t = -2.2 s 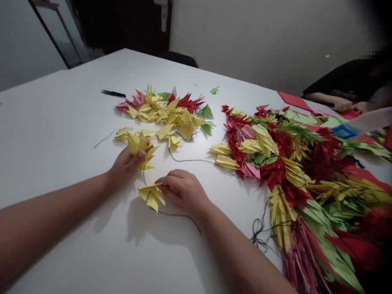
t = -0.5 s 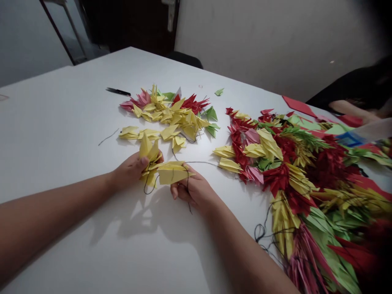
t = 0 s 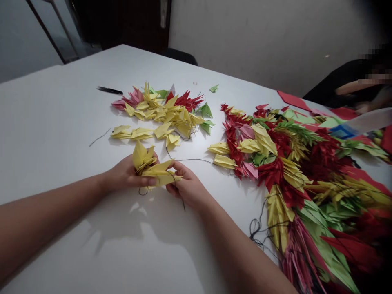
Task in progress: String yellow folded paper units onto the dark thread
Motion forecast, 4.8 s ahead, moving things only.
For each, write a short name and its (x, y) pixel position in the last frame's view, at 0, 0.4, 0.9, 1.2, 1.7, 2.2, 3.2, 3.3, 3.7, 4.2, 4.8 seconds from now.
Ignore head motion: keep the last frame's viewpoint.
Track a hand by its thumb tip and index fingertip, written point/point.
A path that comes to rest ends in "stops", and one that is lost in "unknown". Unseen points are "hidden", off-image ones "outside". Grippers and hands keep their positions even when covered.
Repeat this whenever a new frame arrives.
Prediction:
yellow folded paper units strung on dark thread: (152, 167) (149, 165) (145, 156) (145, 157) (152, 168) (156, 172) (157, 176) (157, 176) (156, 177) (156, 174) (152, 170)
left hand: (156, 181)/(154, 168) (155, 169)/(154, 167) (151, 159)/(149, 155) (152, 160)/(151, 160) (158, 175)/(156, 173) (161, 183)/(157, 178) (161, 187)/(155, 179) (161, 187)/(154, 179) (161, 188)/(154, 180) (161, 184)/(155, 179) (158, 172)/(155, 173)
right hand: (166, 181)/(163, 174) (163, 176)/(165, 175) (176, 159)/(176, 161) (181, 156)/(184, 158) (179, 160)/(183, 159) (175, 161)/(177, 162) (166, 169)/(167, 171) stops

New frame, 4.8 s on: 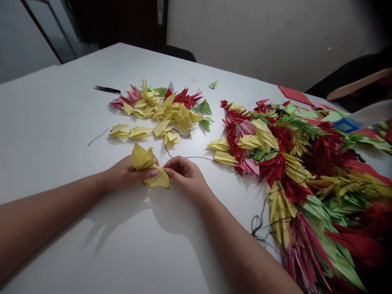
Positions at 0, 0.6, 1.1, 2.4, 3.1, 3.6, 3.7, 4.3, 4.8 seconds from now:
yellow folded paper units strung on dark thread: (150, 168) (142, 157) (140, 156) (141, 181) (139, 189) (143, 163) (143, 156) (146, 156) (172, 184)
left hand: (157, 171)/(154, 171) (153, 154)/(150, 160) (149, 153)/(148, 156) (153, 174)/(151, 173) (153, 182)/(153, 180) (153, 167)/(151, 163) (142, 157)/(152, 156) (143, 139)/(153, 140) (157, 188)/(166, 172)
right hand: (164, 170)/(165, 170) (167, 162)/(164, 168) (178, 152)/(171, 159) (197, 148)/(191, 154) (193, 149)/(186, 154) (163, 172)/(163, 175) (170, 163)/(170, 167) (198, 147)/(202, 153) (249, 172)/(255, 172)

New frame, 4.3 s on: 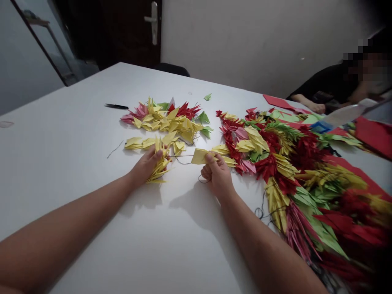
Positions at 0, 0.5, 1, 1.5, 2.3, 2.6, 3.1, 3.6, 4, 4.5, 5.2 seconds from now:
yellow folded paper units strung on dark thread: (164, 163) (188, 185) (191, 184) (193, 185) (169, 194) (167, 194) (164, 213) (172, 206) (171, 208) (166, 209) (149, 215)
left hand: (164, 150)/(166, 150) (175, 190)/(179, 176) (173, 189)/(178, 177) (166, 163)/(165, 158) (157, 151)/(161, 144) (162, 153)/(167, 149) (165, 153)/(169, 152) (161, 154)/(163, 147) (170, 158)/(167, 158) (167, 156)/(167, 155) (169, 158)/(169, 158)
right hand: (207, 154)/(209, 158) (249, 170)/(253, 170) (251, 177)/(253, 178) (263, 177)/(266, 179) (217, 208)/(213, 203) (181, 180)/(182, 175) (163, 201)/(171, 198) (176, 187)/(179, 193) (171, 185)/(175, 190) (172, 195)/(171, 196) (157, 205)/(161, 200)

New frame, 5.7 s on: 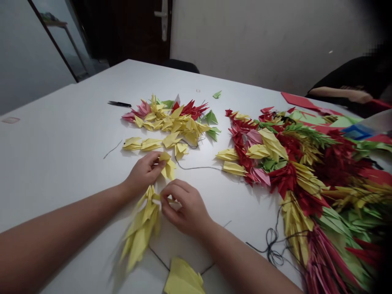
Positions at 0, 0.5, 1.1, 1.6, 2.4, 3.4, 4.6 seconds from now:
yellow folded paper units strung on dark thread: (144, 222) (164, 200) (172, 197) (174, 196) (177, 195) (186, 227) (185, 220)
left hand: (167, 160)/(168, 161) (162, 157)/(167, 158) (161, 154)/(165, 154) (164, 160)/(167, 154) (168, 166)/(170, 162) (167, 164)/(162, 168) (174, 183)/(174, 175)
right hand: (165, 198)/(161, 201) (177, 196)/(167, 196) (182, 185)/(172, 185) (181, 175)/(182, 178) (185, 175)/(180, 175) (173, 200)/(174, 190) (176, 181)/(174, 179)

